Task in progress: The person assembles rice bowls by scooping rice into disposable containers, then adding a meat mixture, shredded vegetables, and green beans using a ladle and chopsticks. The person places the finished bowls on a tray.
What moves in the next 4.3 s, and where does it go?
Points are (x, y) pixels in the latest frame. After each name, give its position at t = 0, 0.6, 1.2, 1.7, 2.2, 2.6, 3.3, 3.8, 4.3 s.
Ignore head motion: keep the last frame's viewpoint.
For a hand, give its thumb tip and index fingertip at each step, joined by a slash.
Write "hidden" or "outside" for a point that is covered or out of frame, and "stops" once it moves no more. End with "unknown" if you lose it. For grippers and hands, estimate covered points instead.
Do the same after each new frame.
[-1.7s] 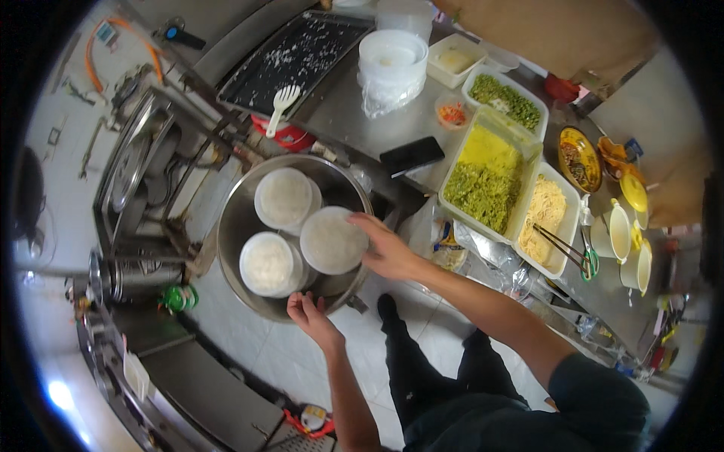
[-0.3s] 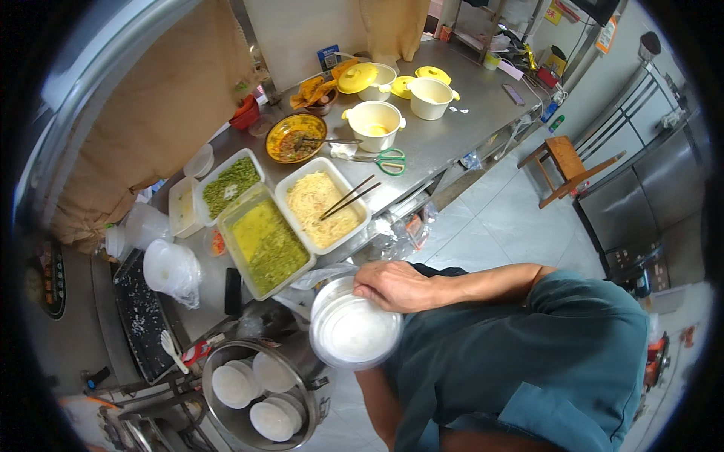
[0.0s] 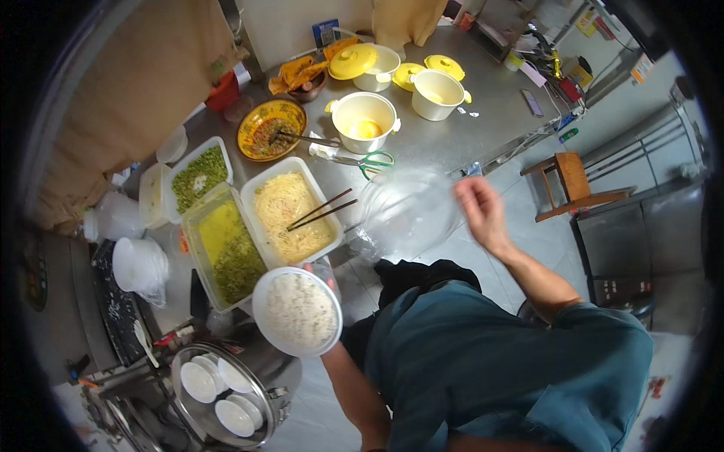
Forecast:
white plastic rice bowl: (297, 312) (306, 305) hidden hidden (265, 200) (266, 177) (272, 179) (274, 226) (269, 197)
clear round plastic lid: (409, 211) (381, 144) stops
metal ladle: (300, 138) (300, 138) (293, 112) (304, 137) (296, 121) (292, 118) (286, 109) (285, 134) (286, 122)
left hand: (279, 296)/(289, 264) (292, 317)/(291, 287) unknown
right hand: (454, 193)/(453, 192) (354, 167)/(342, 148) (306, 120)/(302, 114) (301, 123)/(297, 119) (324, 95)/(319, 102) (336, 83)/(329, 92) (325, 87)/(318, 94) (300, 112)/(297, 118) (316, 88)/(308, 98)

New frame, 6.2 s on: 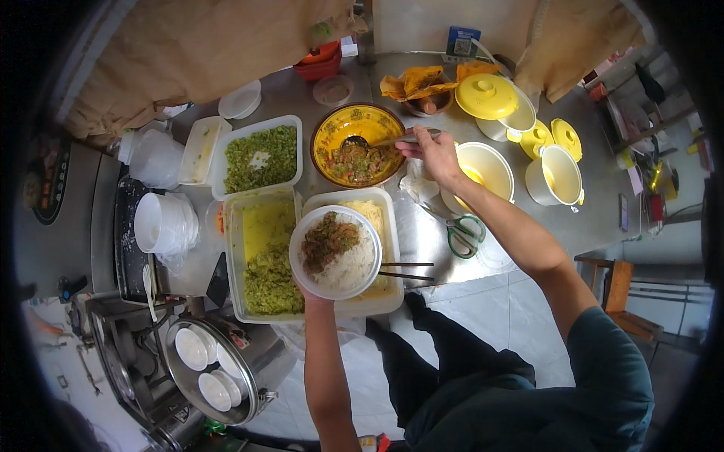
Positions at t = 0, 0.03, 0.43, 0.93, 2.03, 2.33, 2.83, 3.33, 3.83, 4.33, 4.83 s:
white plastic rice bowl: (336, 252) (336, 252) (335, 231) (344, 206) (354, 226) (352, 231) (349, 237) (347, 243) (344, 249) (350, 231) hidden
metal ladle: (379, 144) (379, 143) (387, 139) (386, 173) (353, 232) (356, 225) (395, 131) (405, 145) (406, 134) (389, 174) (380, 155)
left hand: (295, 252)/(312, 231) (295, 250)/(313, 230) (293, 234)/(313, 211) (301, 209)/(321, 184) (308, 227)/(329, 205) (306, 233)/(327, 210) unknown
right hand: (414, 126)/(404, 137) (416, 127)/(406, 137) (444, 119)/(428, 127) (477, 180)/(453, 174) (447, 275)/(432, 258) (449, 265)/(433, 242) (425, 144)/(421, 140) (433, 140)/(427, 145) (477, 145)/(456, 142) (494, 209)/(470, 189) (447, 240)/(449, 224)

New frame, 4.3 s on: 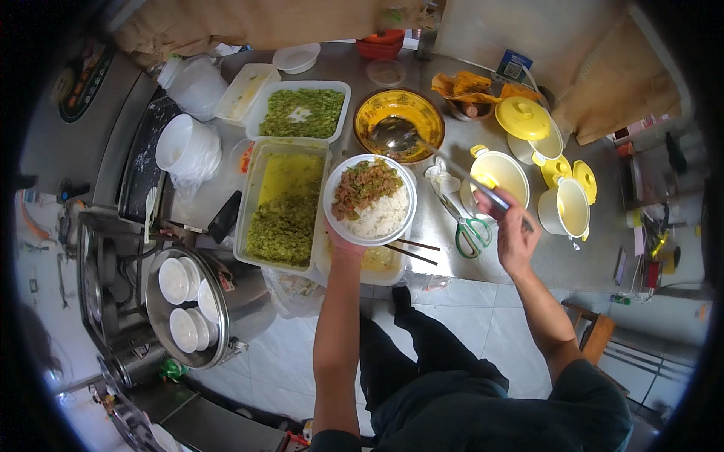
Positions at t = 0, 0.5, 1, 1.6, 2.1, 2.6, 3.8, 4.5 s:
white plastic rice bowl: (370, 200) hidden hidden (342, 301) (333, 304) (330, 291) (314, 295) (309, 290)
metal ladle: (429, 148) (414, 139) stops
pair of dark chopsticks: (411, 249) (411, 249) (370, 222) (379, 234) (387, 245) (407, 233) (399, 242) (402, 238)
right hand: (511, 206)/(493, 185) (457, 233)/(461, 220) (389, 209)/(389, 206) (392, 230)/(386, 224) (408, 231)/(398, 232) (449, 217)/(436, 219) (424, 230)/(413, 228) (426, 223)/(415, 224)

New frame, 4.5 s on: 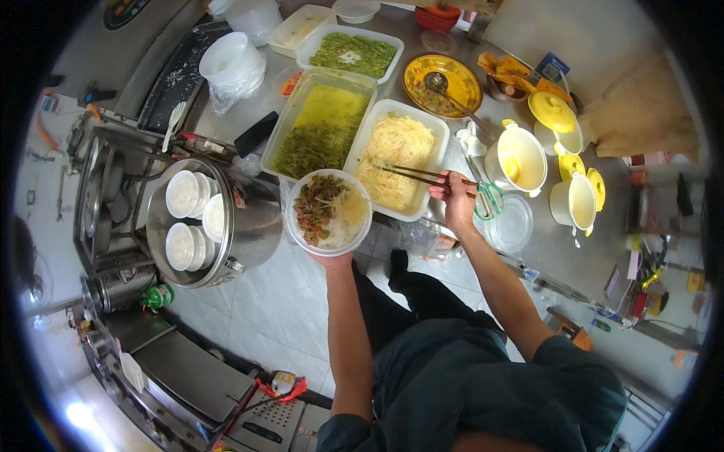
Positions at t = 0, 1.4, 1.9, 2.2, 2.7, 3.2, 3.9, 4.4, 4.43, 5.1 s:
white plastic rice bowl: (328, 212) (340, 194) (337, 197) (331, 196) (330, 195) (310, 232) (300, 228) (293, 225) (293, 225) (295, 207)
pair of dark chopsticks: (430, 179) (431, 195) (414, 206) (431, 192) (413, 229) (363, 153) (371, 159) (372, 162) (374, 162) (377, 167)
left hand: (297, 228)/(311, 200) (304, 211)/(316, 184) (301, 212)/(316, 184) (299, 213)/(311, 183) (295, 216)/(303, 186) (280, 246)/(293, 221) unknown
right hand: (453, 173)/(441, 173) (484, 188)/(464, 188) (450, 204)/(433, 202) (470, 209)/(452, 198) (435, 250)/(428, 242) (377, 136)/(371, 141) (374, 143)/(369, 151) (388, 147)/(377, 153) (390, 147)/(378, 153) (404, 148)/(388, 155)

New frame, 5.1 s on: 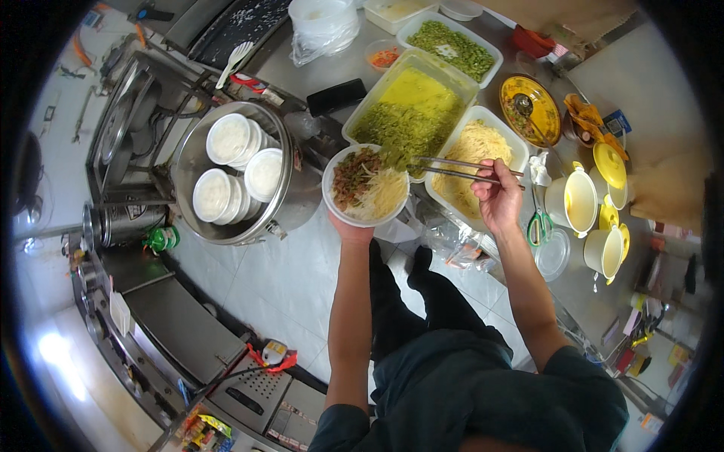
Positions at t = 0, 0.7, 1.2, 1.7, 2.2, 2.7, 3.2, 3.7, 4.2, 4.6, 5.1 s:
white plastic rice bowl: (365, 185) (371, 189) (367, 191) (367, 202) (366, 196) (368, 190) (371, 190) (382, 197) (412, 197) (428, 204) (456, 253)
pair of dark chopsticks: (466, 171) (437, 207) (466, 179) (452, 146) (461, 149) (467, 150) (444, 201) (456, 209) (483, 223) (511, 195) (493, 200)
left hand: (330, 191)/(344, 168) (332, 192)/(349, 168) (331, 197)/(347, 173) (328, 206)/(345, 184) (329, 200)/(345, 177) (333, 195)/(347, 172) (332, 193)/(349, 170) (341, 196)/(358, 174) (365, 191)/(384, 170) (382, 199)/(402, 179) (415, 230)/(446, 225)
right hand: (501, 162)/(483, 164) (466, 186)/(448, 193) (502, 164)/(484, 166) (465, 138)/(453, 141) (490, 147)/(475, 147) (502, 152)/(488, 151) (481, 188)/(462, 187) (478, 203)/(462, 199) (503, 216)/(488, 211) (525, 198)/(519, 195) (529, 279)/(544, 261)

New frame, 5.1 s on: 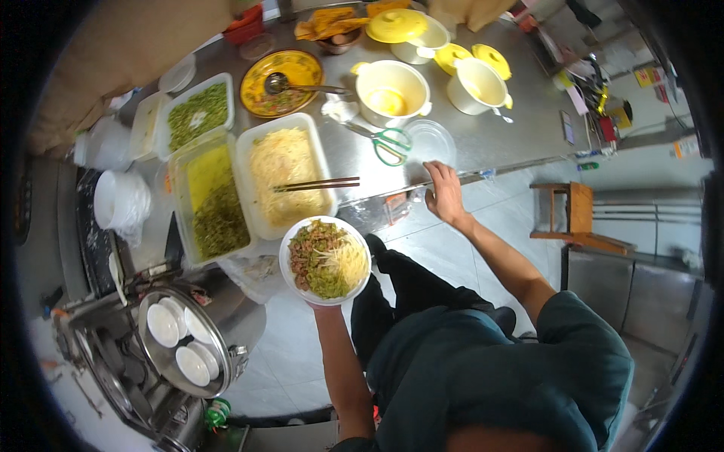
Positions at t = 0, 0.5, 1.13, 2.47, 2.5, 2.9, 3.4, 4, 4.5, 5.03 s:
white plastic rice bowl: (325, 260) (413, 205) (427, 157) (440, 155) (441, 154) (439, 152) (479, 140) stops
clear round plastic lid: (428, 147) (486, 152) (478, 165) (440, 153) (441, 152) (437, 148) (480, 139) stops
lidded plastic rice bowl: (193, 365) (193, 365) (193, 365) (193, 365) (193, 365) (193, 365) (193, 365) (197, 362) (203, 363) (241, 353)
left hand: (292, 271)/(309, 240) (382, 205)/(395, 189) (402, 188)/(404, 181) (411, 158)/(395, 154) (420, 157)/(403, 149) (432, 152)/(412, 140) (412, 217)/(403, 210) (184, 371)/(181, 372) (181, 374)/(192, 372) (214, 345)/(232, 326)
right hand: (430, 190)/(424, 164) (509, 165)/(508, 160) (491, 167)/(483, 168) (459, 142)/(453, 130) (450, 139)/(442, 126) (437, 147)/(428, 130) (450, 149)/(451, 131) (214, 352)/(213, 340) (191, 349)/(200, 348) (209, 351)/(215, 339)

